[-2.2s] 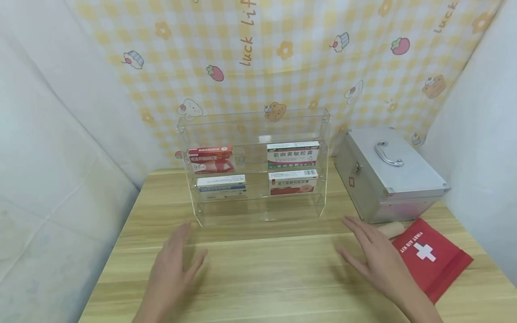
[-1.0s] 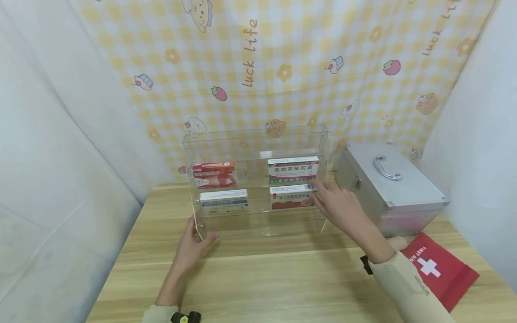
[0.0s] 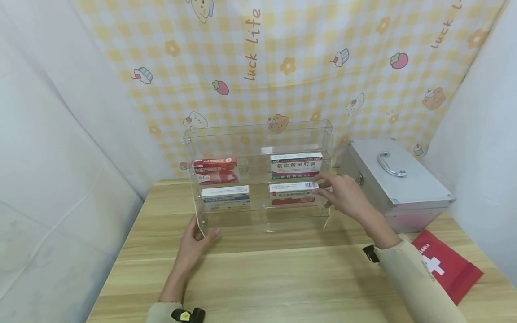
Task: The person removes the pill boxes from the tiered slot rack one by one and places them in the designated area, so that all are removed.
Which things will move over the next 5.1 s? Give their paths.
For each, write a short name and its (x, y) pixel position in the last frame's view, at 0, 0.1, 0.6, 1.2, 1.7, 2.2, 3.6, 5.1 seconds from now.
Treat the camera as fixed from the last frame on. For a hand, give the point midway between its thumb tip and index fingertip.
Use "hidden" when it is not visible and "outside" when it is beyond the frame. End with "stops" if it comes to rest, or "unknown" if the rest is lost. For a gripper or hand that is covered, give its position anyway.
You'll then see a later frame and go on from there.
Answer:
white and red pill box: (293, 194) (293, 193) (295, 192) (299, 177) (303, 182) (306, 217) (306, 246) (302, 249)
right hand: (310, 188) (310, 188) (312, 185) (319, 168) (326, 173) (329, 205) (323, 234) (252, 192)

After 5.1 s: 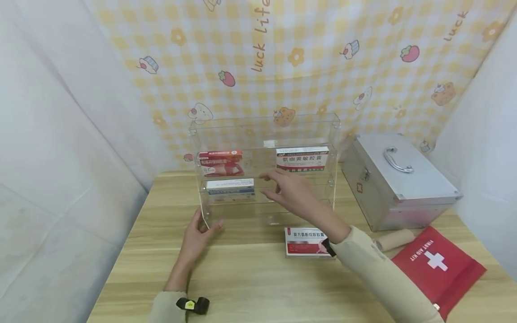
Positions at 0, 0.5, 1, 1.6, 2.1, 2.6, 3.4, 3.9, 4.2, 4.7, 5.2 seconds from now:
white and blue pill box: (231, 189) (231, 189) (231, 189) (231, 181) (227, 189) (243, 246) (245, 252) stops
right hand: (257, 186) (246, 182) (244, 185) (246, 175) (246, 183) (256, 232) (257, 238) (258, 238) (264, 233) (319, 189) (324, 151)

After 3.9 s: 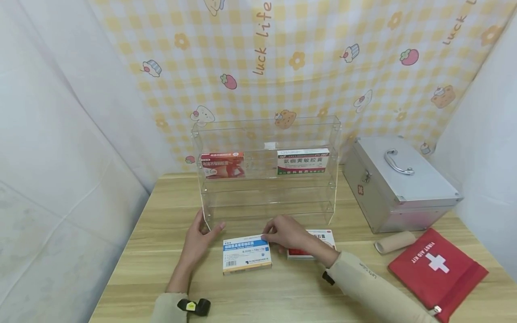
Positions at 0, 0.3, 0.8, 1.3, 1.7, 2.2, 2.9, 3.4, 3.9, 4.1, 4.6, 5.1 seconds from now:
white, green and pink pill box: (303, 161) (303, 161) (303, 161) (303, 161) (302, 162) (300, 162) (299, 162) (303, 150) (319, 164) (318, 202) (323, 279) (320, 279)
right hand: (259, 239) (265, 234) (320, 190) (324, 153) (319, 153) (319, 155) (317, 155) (324, 140) (348, 159) (348, 196) (343, 263) (337, 264)

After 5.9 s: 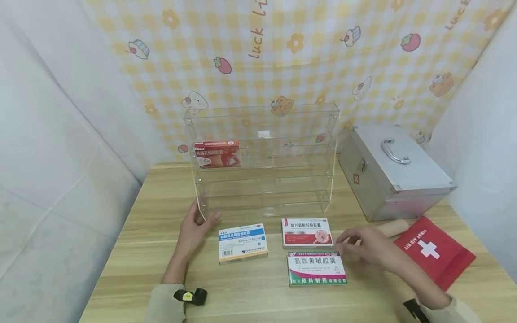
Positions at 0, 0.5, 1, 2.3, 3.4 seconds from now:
red-orange pill box: (217, 154) (217, 154) (217, 155) (217, 151) (246, 267)
right hand: (335, 248) (284, 193) (231, 144) (228, 141) (257, 247)

